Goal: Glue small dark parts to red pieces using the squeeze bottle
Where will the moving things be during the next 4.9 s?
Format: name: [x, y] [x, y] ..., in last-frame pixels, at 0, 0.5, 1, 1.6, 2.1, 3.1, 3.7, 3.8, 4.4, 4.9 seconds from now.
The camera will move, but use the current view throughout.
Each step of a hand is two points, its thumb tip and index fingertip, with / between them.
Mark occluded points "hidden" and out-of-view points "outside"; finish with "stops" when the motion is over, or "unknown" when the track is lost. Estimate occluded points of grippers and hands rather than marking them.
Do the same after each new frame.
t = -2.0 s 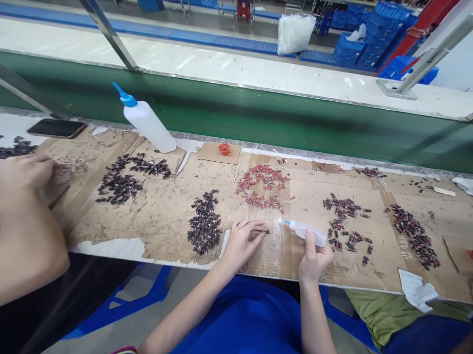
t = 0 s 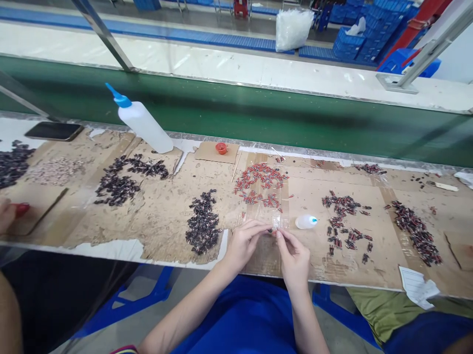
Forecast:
small squeeze bottle with blue tip: [306, 222] [306, 222] [306, 222] [306, 222] [306, 222] [307, 234] [286, 231] [286, 231] [287, 231] [302, 221]
small dark part: [271, 231] [271, 232] [272, 232] [271, 236] [330, 236] hidden hidden hidden hidden hidden
small red piece: [275, 232] [273, 231] [273, 230] [272, 235] [330, 236] hidden hidden hidden hidden hidden
left hand: [265, 230]/[275, 230] [268, 231]/[274, 232] [270, 233]/[274, 231] [272, 237]/[274, 235] [233, 216]/[238, 213] [261, 230]/[266, 231] [258, 230]/[263, 227] [258, 230]/[263, 227] [258, 230]/[262, 228] [254, 224]/[256, 220]
right hand: [276, 233]/[273, 229] [274, 233]/[271, 230] [272, 233]/[270, 231] [274, 237]/[273, 229] [321, 238]/[331, 228] [308, 231]/[304, 234] [285, 227]/[284, 232] [285, 226]/[283, 231] [286, 225]/[284, 230] [294, 225]/[310, 225]

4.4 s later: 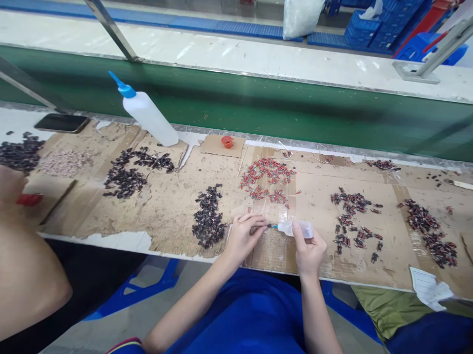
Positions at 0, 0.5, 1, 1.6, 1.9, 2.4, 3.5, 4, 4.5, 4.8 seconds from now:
small squeeze bottle with blue tip: [296, 229] [311, 219] [308, 221] [308, 221] [308, 221] [308, 221] [308, 221] [308, 221] [317, 221] [324, 226]
small dark part: [269, 226] [267, 225] [267, 225] [268, 225] [269, 225] [272, 227] [279, 234] hidden hidden hidden
small red piece: hidden hidden hidden [269, 226] [276, 226] [276, 227] [280, 233] hidden hidden hidden
left hand: [265, 226]/[269, 225] [261, 220]/[263, 216] [247, 211]/[251, 211] [264, 220]/[268, 225] [265, 225]/[269, 221] [269, 227]/[274, 227] [278, 237]/[283, 235] [223, 212]/[225, 210] [216, 210]/[220, 213] [213, 211]/[216, 213]
right hand: [294, 223]/[291, 228] [303, 222]/[319, 223] [297, 242]/[319, 246] [266, 228]/[268, 221] [278, 228]/[275, 224] [278, 229]/[274, 224] [282, 239]/[279, 230] [315, 232]/[335, 219] [305, 226]/[319, 222] [317, 230]/[326, 224]

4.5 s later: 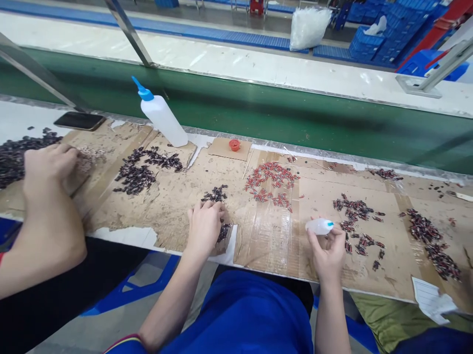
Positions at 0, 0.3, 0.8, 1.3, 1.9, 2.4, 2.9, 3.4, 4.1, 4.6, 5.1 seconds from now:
small squeeze bottle with blue tip: [319, 226] [326, 231] [327, 239] [310, 233] [295, 233] [291, 230] [292, 232] [313, 222] stops
small red piece: hidden hidden hidden hidden hidden hidden hidden hidden hidden [262, 213] [268, 220]
left hand: [221, 210]/[225, 213] [218, 211]/[221, 213] [255, 221]/[260, 225] [265, 229]/[263, 229] [261, 231]/[265, 231] [262, 230]/[265, 231] [262, 230]/[265, 231] [263, 229]/[265, 228] [258, 200]/[262, 203] [253, 210]/[259, 211] [265, 228]/[269, 226]
right hand: [308, 230]/[321, 227] [319, 235]/[328, 230] [328, 237]/[325, 232] [311, 229]/[307, 234] [292, 227]/[292, 231] [287, 226]/[287, 231] [289, 225]/[287, 231] [308, 225]/[318, 227] [291, 235]/[301, 235] [272, 220]/[266, 217] [273, 221]/[270, 220]

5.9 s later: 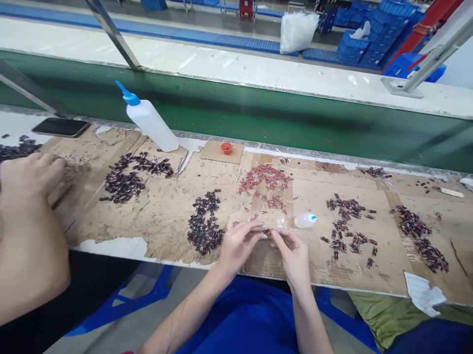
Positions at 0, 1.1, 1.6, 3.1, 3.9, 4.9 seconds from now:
small squeeze bottle with blue tip: [305, 220] [305, 220] [305, 220] [314, 234] [311, 237] [283, 234]
left hand: [264, 232]/[264, 227] [270, 239]/[265, 229] [273, 241]/[268, 230] [261, 230]/[267, 232] [258, 237]/[265, 243] [255, 233]/[258, 233]
right hand: [272, 232]/[271, 231] [271, 235]/[269, 233] [274, 237]/[269, 233] [307, 233]/[309, 225] [309, 232]/[307, 231] [279, 229]/[278, 237]

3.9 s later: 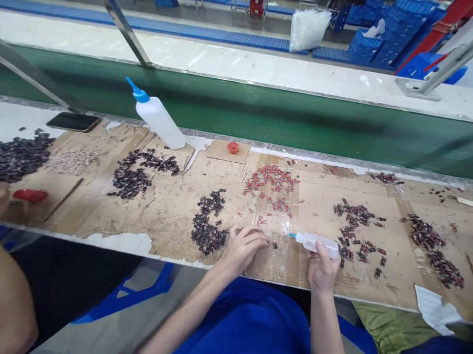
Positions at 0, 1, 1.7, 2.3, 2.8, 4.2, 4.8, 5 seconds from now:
small squeeze bottle with blue tip: [318, 244] [288, 239] [290, 238] [320, 235] stops
small dark part: hidden [264, 238] [264, 237] [262, 237] [262, 237] [270, 240] [272, 240] [284, 247]
small red piece: hidden hidden hidden hidden [257, 230] [273, 240] [274, 239] [286, 247]
left hand: [262, 240]/[269, 247] [259, 236]/[263, 236] [258, 236]/[263, 236] [249, 227]/[252, 229] [253, 232]/[257, 235] [267, 240]/[274, 241] [269, 243]/[275, 243] [281, 249]/[285, 245]
right hand: [316, 239]/[313, 237] [284, 234]/[283, 241] [286, 234]/[284, 238] [307, 233]/[335, 233] [266, 248]/[270, 242] [275, 244]/[269, 239] [276, 246]/[271, 239] [288, 253]/[282, 248]

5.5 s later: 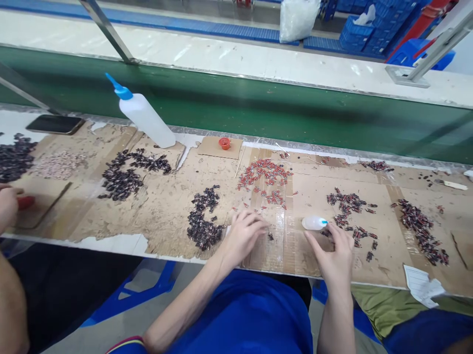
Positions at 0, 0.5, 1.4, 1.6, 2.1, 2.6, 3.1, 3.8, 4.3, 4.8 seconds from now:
small squeeze bottle with blue tip: [314, 223] [301, 231] [293, 233] [294, 233] [293, 232] [312, 223] [307, 223] stops
small red piece: hidden hidden hidden hidden hidden hidden [262, 214] [275, 228] [273, 231] [272, 231]
left hand: [263, 228]/[269, 227] [264, 233]/[273, 234] [264, 231]/[269, 226] [264, 231]/[268, 228] [264, 231]/[268, 227] [255, 221]/[259, 217] [259, 217]/[264, 215] [264, 229]/[269, 229] [269, 230]/[272, 232] [269, 234]/[272, 233]
right hand: [310, 232]/[321, 223] [293, 236]/[298, 228] [290, 228]/[290, 235] [292, 228]/[291, 232] [293, 227]/[291, 232] [301, 225]/[321, 229] [288, 240]/[296, 236] [277, 230]/[276, 226] [275, 232]/[272, 231] [273, 235]/[271, 232]

